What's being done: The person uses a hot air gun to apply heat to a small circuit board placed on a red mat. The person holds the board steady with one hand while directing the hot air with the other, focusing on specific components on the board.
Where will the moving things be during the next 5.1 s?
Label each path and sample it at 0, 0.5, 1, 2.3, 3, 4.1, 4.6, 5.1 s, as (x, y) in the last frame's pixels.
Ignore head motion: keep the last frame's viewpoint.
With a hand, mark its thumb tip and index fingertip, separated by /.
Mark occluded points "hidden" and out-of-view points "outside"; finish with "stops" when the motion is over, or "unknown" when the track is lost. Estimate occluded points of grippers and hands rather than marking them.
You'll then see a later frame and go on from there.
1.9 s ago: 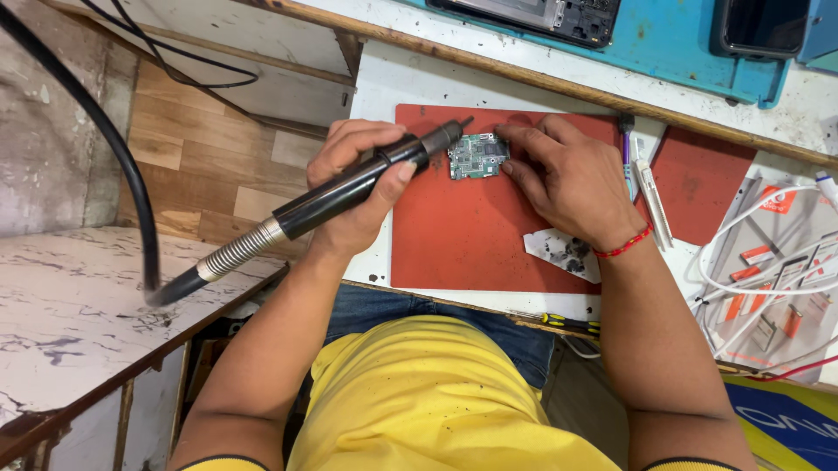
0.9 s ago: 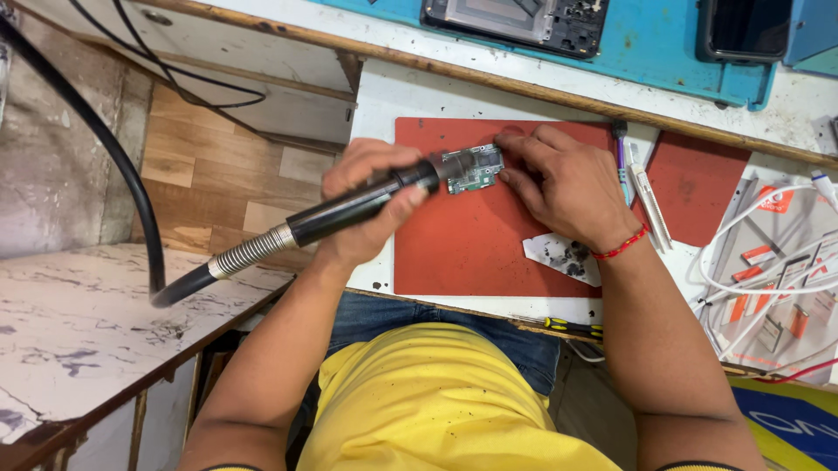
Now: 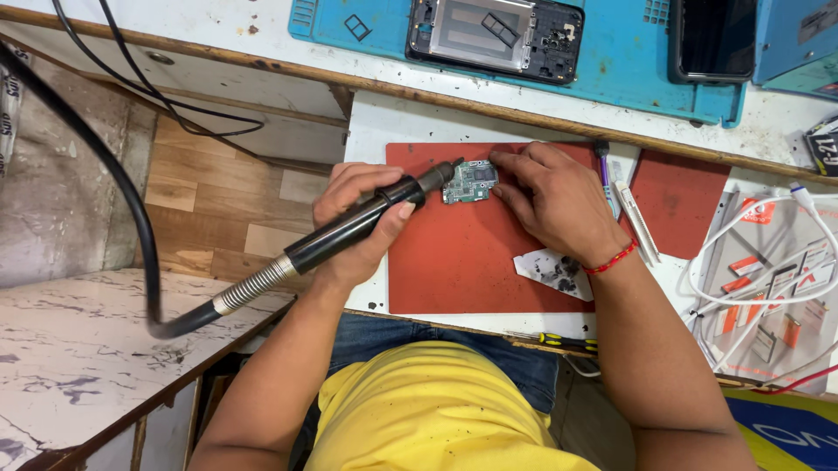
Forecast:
black hot air gun: (348, 229) (346, 226) (342, 226) (357, 238) (336, 224) (353, 239) (358, 239) (363, 239)
left hand: (410, 205)/(396, 178) (409, 202)/(395, 175) (401, 197)/(387, 174) (426, 225)/(415, 197) (388, 195)/(381, 171) (421, 226)/(409, 194) (425, 228)/(415, 198) (433, 231)/(422, 193)

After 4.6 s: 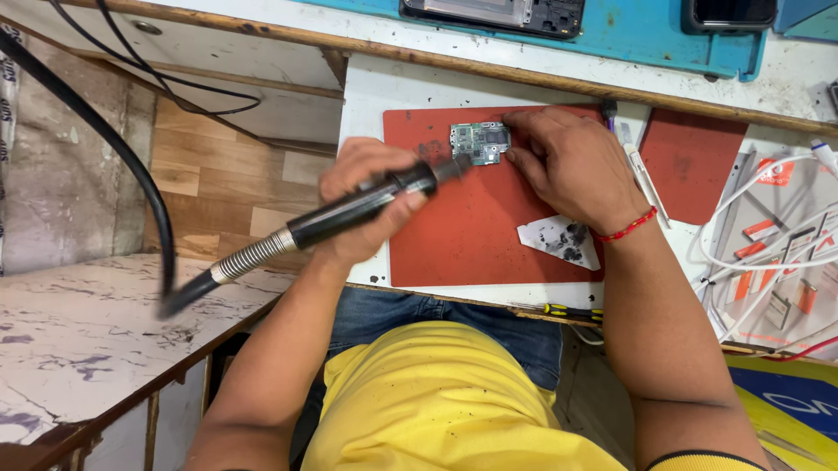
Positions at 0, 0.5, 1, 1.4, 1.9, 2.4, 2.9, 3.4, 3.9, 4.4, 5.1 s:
black hot air gun: (354, 209) (359, 208) (356, 210) (340, 195) (342, 195) (343, 194) (343, 199) (349, 205) (360, 203) stops
left hand: (424, 197)/(412, 165) (432, 200)/(420, 160) (430, 200)/(414, 166) (402, 165)/(385, 137) (405, 163)/(389, 137) (407, 167)/(389, 137) (414, 171)/(399, 146) (421, 184)/(407, 153) (431, 192)/(417, 157) (431, 191)/(418, 157) (426, 183)/(411, 151)
right hand: (513, 155)/(509, 120) (503, 159)/(497, 126) (509, 148)/(507, 116) (507, 150)/(505, 117) (502, 153)/(502, 121) (499, 161)/(496, 127) (500, 155)/(499, 123) (504, 158)/(497, 126) (497, 161)/(492, 127) (502, 158)/(498, 122) (504, 156)/(499, 124)

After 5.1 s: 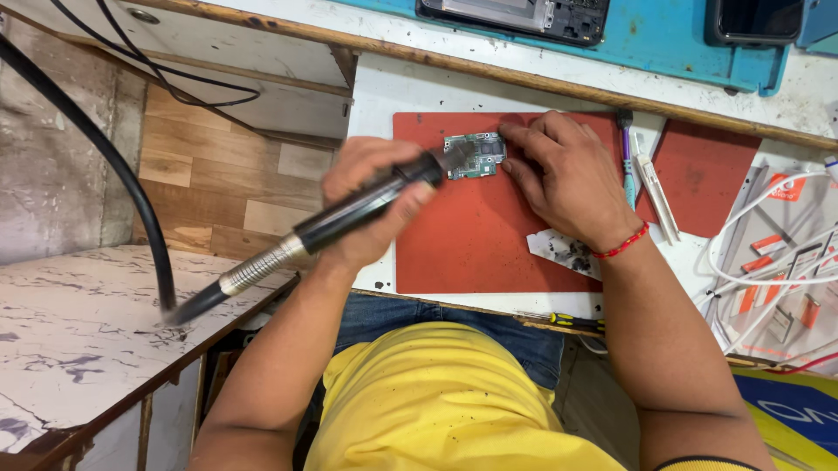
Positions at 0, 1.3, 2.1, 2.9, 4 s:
left hand: (430, 192)/(416, 159) (435, 199)/(420, 166) (416, 175)/(401, 146) (432, 203)/(417, 170) (416, 183)/(400, 156)
right hand: (508, 164)/(504, 133) (515, 163)/(510, 129) (512, 160)/(509, 127) (524, 158)/(520, 125) (504, 165)/(501, 132)

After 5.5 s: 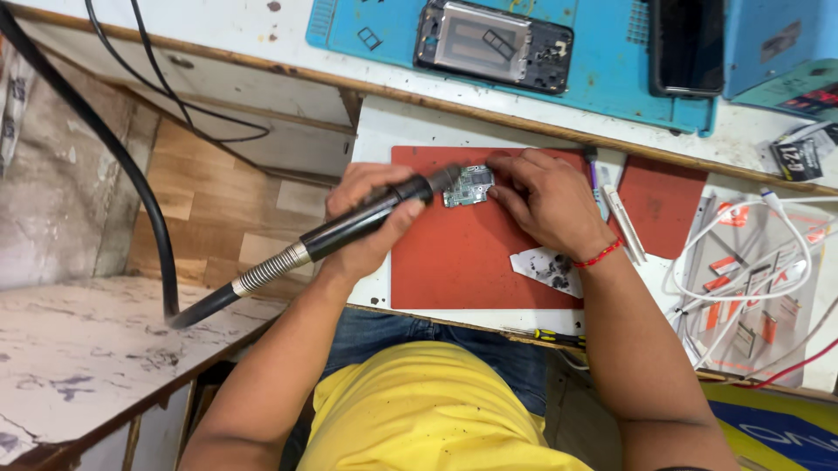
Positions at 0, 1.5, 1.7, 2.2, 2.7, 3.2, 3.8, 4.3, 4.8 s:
black hot air gun: (359, 222) (370, 239) (373, 233) (369, 243) (365, 242) (363, 246) (360, 229) (363, 238) (368, 244)
left hand: (422, 204)/(405, 176) (434, 234)/(425, 203) (435, 229)/(425, 196) (432, 237)/(425, 205) (429, 235)/(419, 203) (425, 236)/(416, 204) (420, 212)/(409, 186) (427, 230)/(419, 200) (431, 235)/(423, 202)

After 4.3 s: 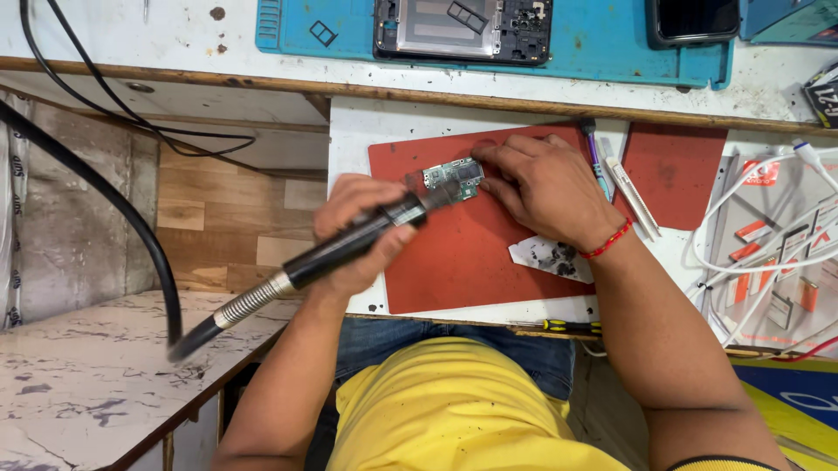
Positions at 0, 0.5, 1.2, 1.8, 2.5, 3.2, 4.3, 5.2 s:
small green circuit board: (453, 179) (453, 176) (451, 178) (455, 182) (464, 160) (462, 164) (462, 168) (462, 173)
left hand: (414, 229)/(402, 198) (419, 235)/(407, 200) (423, 225)/(411, 198) (407, 210)/(389, 182) (426, 230)/(414, 193) (410, 217)/(396, 186) (408, 211)/(393, 186) (408, 226)/(392, 197)
right hand: (487, 186)/(480, 152) (487, 183)/(480, 151) (484, 186)/(477, 153) (486, 188)/(478, 156) (495, 167)/(493, 140) (493, 173)/(488, 140) (492, 175)/(487, 144) (492, 179)/(487, 148)

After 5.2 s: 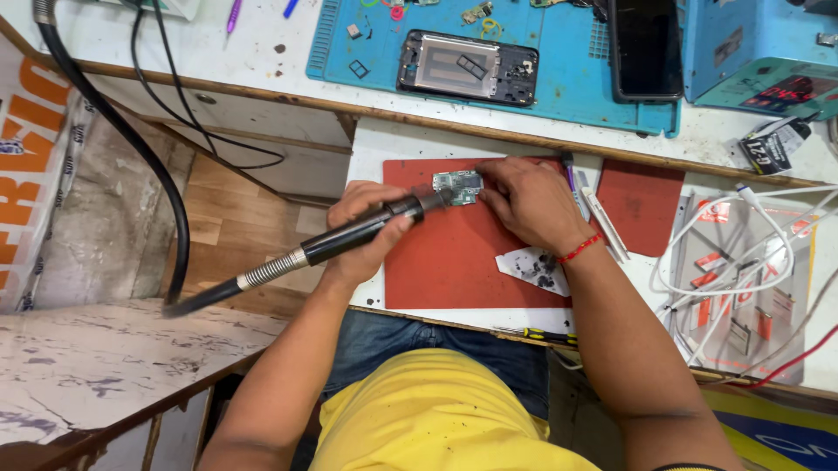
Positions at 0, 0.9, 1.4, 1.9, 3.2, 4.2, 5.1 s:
black hot air gun: (356, 233) (348, 214) (351, 217) (346, 213) (348, 222) (357, 229) (343, 213)
left hand: (410, 221)/(399, 197) (407, 207)/(401, 183) (405, 203)/(394, 179) (399, 196)/(390, 175) (403, 208)/(394, 189) (415, 225)/(408, 200) (394, 195)/(386, 175)

